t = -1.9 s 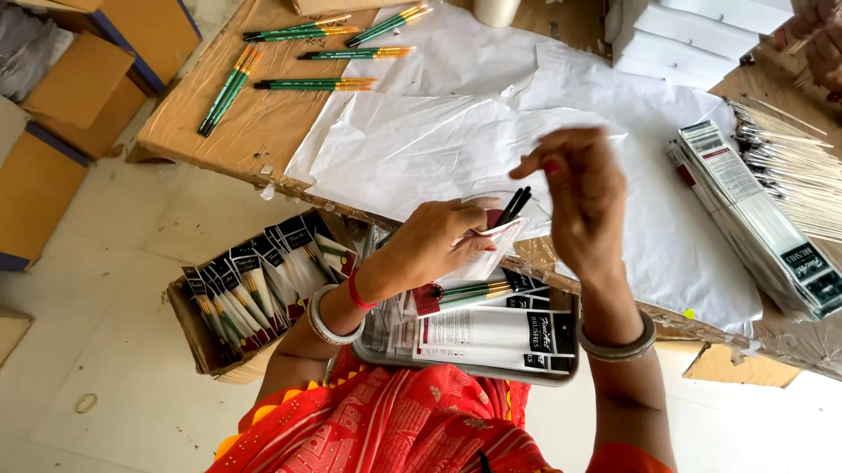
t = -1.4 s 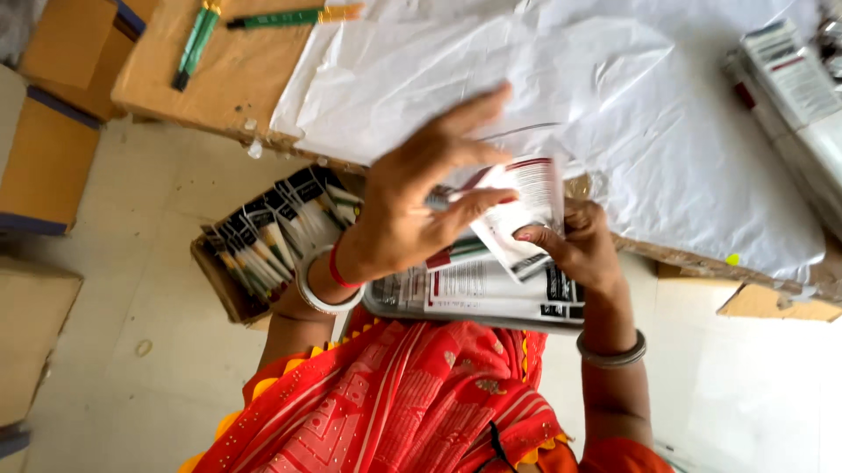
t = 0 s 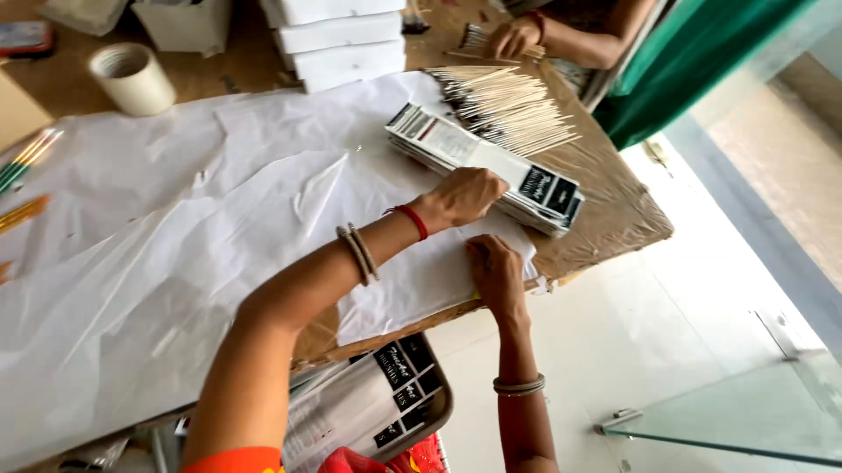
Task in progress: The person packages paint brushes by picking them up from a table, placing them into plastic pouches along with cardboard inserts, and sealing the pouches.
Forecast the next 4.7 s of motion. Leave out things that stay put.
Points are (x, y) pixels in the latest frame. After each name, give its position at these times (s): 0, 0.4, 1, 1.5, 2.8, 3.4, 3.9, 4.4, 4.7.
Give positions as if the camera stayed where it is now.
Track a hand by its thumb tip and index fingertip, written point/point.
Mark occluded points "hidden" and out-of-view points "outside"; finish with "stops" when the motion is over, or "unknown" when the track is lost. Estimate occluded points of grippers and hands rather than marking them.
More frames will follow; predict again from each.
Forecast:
bunch of green paint brushes: outside outside outside outside outside (16, 303) (135, 212) (142, 298) (190, 275)
printed plastic brush pouch: hidden hidden (501, 125) (479, 266) (118, 417) (107, 431) (115, 407) (140, 414) (151, 406)
left hand: (493, 201)/(494, 198) (533, 195)/(527, 183) (535, 132)/(527, 137) (436, 400)/(453, 377) (64, 415)/(52, 401) (16, 403)/(2, 383) (57, 381)/(37, 368) (146, 420)/(111, 402) (164, 425)/(158, 399)
right hand: (472, 249)/(472, 242) (518, 226)/(525, 215) (536, 172)/(530, 154) (485, 261)/(488, 233) (6, 356)/(51, 362) (1, 319)/outside (142, 247)/(130, 252) (120, 339)/(155, 346) (151, 316)/(150, 344)

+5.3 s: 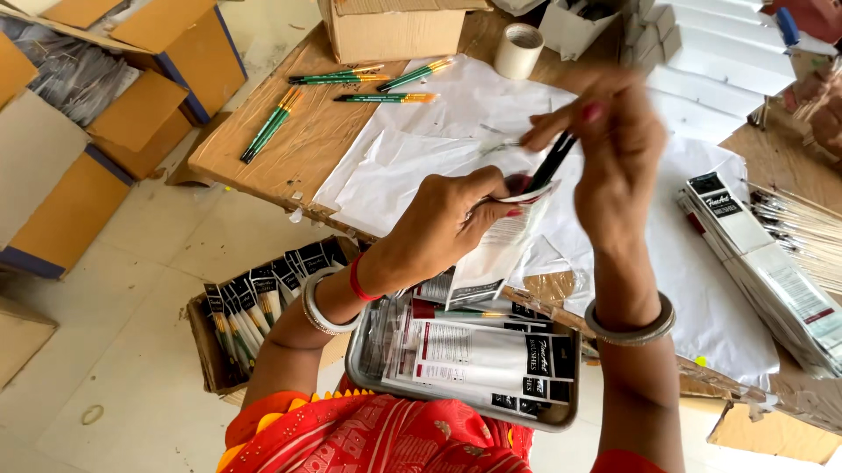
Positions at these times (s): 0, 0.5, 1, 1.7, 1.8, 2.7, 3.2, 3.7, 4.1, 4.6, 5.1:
bunch of green paint brushes: (270, 125) (270, 125) (270, 125) (270, 125) (270, 125) (277, 157) (602, 180) (505, 238) hidden hidden hidden
printed plastic brush pouch: (500, 243) (522, 233) hidden hidden hidden hidden hidden hidden hidden hidden hidden
printed plastic brush pouch: hidden hidden (492, 238) (443, 255) (441, 268) (429, 285) (461, 262) (472, 277) (489, 270) (471, 309) hidden
printed plastic brush pouch: hidden hidden hidden hidden hidden hidden hidden hidden hidden (434, 243) (467, 308)
left hand: (507, 213)/(498, 204) (510, 207)/(505, 176) (478, 270)/(505, 227) (422, 233)/(423, 212) (406, 214)/(407, 204) (401, 236)/(405, 217) (445, 267)/(452, 237) (476, 258)/(475, 244) (480, 254)/(472, 234) (428, 268)/(450, 232) (465, 294)/(474, 267)
right hand: (583, 111)/(575, 94) (515, 251)/(509, 241) (532, 281)/(529, 270) (466, 142)/(463, 133) (403, 123)/(394, 116) (319, 163)/(288, 142) (545, 207)/(541, 201) (551, 183)/(558, 156) (490, 276)/(498, 254) (498, 295)/(500, 276) (511, 239)/(497, 261)

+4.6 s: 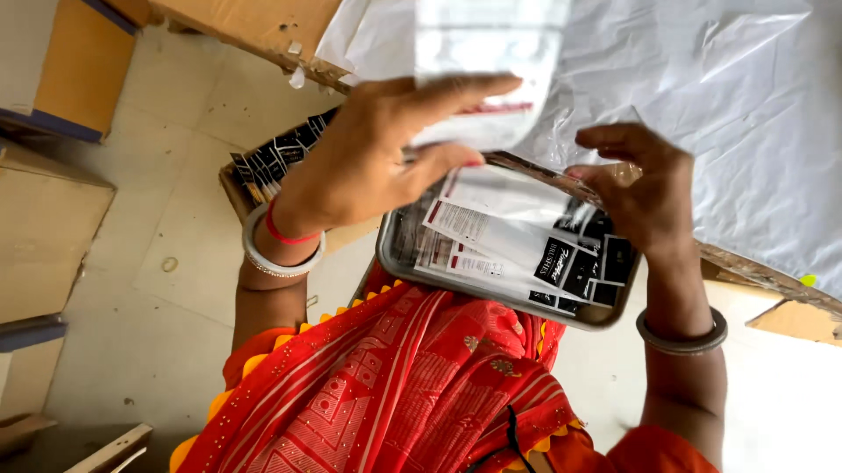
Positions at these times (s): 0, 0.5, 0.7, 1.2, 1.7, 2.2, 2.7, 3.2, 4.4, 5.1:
bunch of green paint brushes: outside outside outside outside outside outside (804, 7) hidden hidden hidden
printed plastic brush pouch: (484, 99) (522, 194) (486, 135) (467, 143) (469, 130) (535, 152) (551, 168) (545, 152) hidden hidden
printed plastic brush pouch: hidden hidden hidden hidden hidden hidden hidden hidden (496, 137) (456, 94)
left hand: (473, 138)/(512, 78) (522, 176)/(538, 137) (481, 126)/(486, 102) (456, 101)/(467, 77) (457, 96)/(467, 84) (518, 158)/(545, 108) (531, 149)/(540, 138) (564, 132)/(555, 106) (497, 139)/(507, 108) (450, 41)/(455, 33)
right hand: (567, 177)/(573, 151) (602, 92)/(572, 128) outside outside outside (696, 72)/(713, 53) (661, 68)/(683, 40) (687, 47)/(671, 33) (574, 41)/(542, 82) outside

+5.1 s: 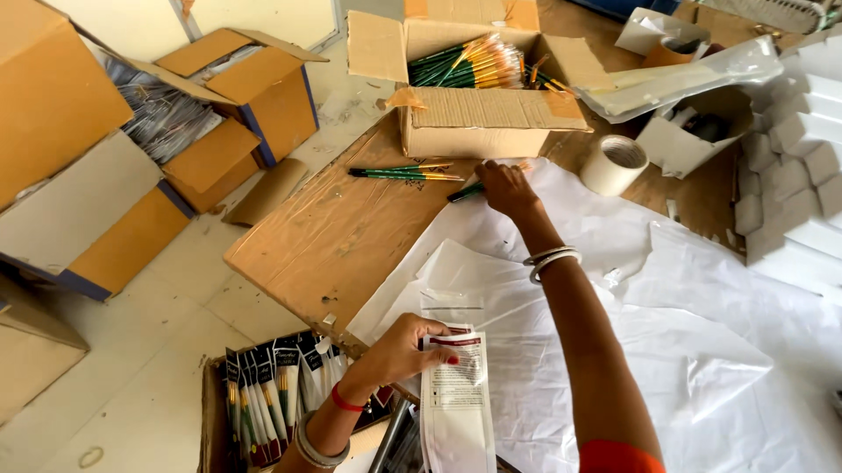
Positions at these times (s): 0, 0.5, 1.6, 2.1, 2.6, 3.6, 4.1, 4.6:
bunch of green paint brushes: (484, 184) (609, 240) outside outside hidden hidden hidden hidden
printed plastic brush pouch: (457, 405) (463, 427) outside outside outside hidden hidden hidden
printed plastic brush pouch: hidden hidden hidden hidden outside outside (440, 445) (430, 372)
left hand: (458, 358)/(464, 343) (462, 368)/(472, 348) outside outside outside (462, 462)/(477, 415) (440, 388)/(440, 359) (423, 326)/(416, 318)
right hand: (489, 184)/(478, 169) (580, 254)/(573, 243) outside outside outside (489, 472)/(487, 458) (463, 323)/(460, 332) (401, 179)/(391, 166)

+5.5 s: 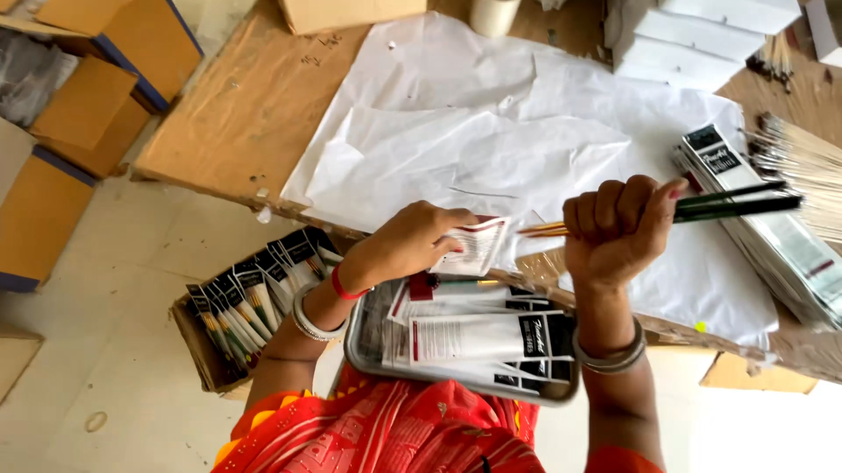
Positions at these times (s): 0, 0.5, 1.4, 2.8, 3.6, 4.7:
bunch of green paint brushes: (664, 213) (539, 227) hidden hidden hidden hidden
printed plastic brush pouch: (471, 246) (503, 263) (482, 317) (474, 325) (476, 306) (538, 199)
left hand: (461, 248)/(467, 223) (507, 259)/(510, 230) (502, 271)/(514, 259) (496, 267)/(504, 259) (469, 262)/(473, 256) (426, 352)/(424, 325)
right hand: (661, 184)/(618, 229) (590, 155)/(573, 164) (553, 283)/(565, 269) (544, 290)/(547, 290) (529, 278)/(531, 259) (503, 383)/(515, 376)

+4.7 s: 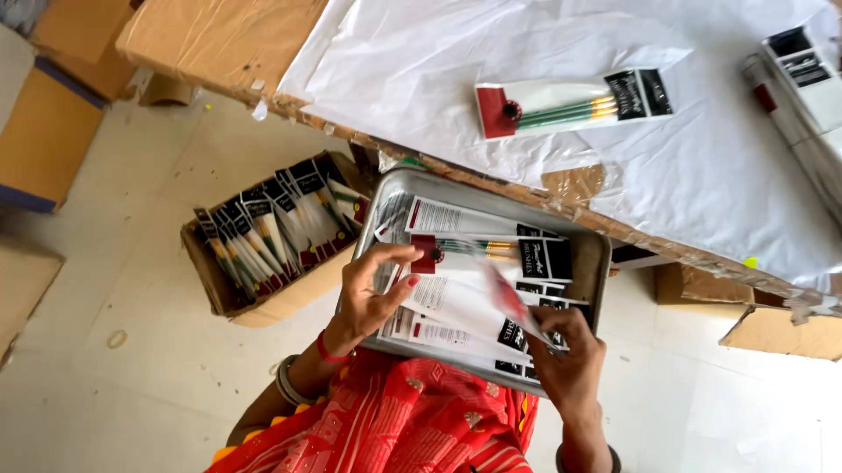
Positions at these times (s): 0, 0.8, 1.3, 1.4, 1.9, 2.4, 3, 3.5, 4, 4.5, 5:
printed plastic brush pouch: (516, 306) (507, 317) (506, 323) (506, 321) (489, 314) (494, 316) (612, 77) stops
printed plastic brush pouch: (480, 222) (480, 222) (480, 222) (480, 222) (480, 222) (480, 222) (498, 210) (497, 236) (514, 303) (487, 333) (502, 318)
left hand: (429, 288)/(429, 258) (533, 290)/(550, 274) (521, 295)/(540, 264) (519, 294)/(536, 269) (485, 289)/(501, 285) (451, 262)/(456, 271) (437, 181)/(458, 166) (437, 255)/(412, 205) (526, 271)/(542, 249) (531, 284)/(547, 263) (491, 283)/(508, 269)
right hand: (513, 327)/(527, 320) (542, 292)/(547, 265) (653, 332)/(656, 308) (588, 325)/(593, 306) (561, 300)/(556, 300) (517, 325)/(517, 304) (492, 221)/(490, 193) (536, 274)/(540, 270) (495, 310)/(510, 295) (540, 281)/(548, 259) (645, 311)/(645, 298)

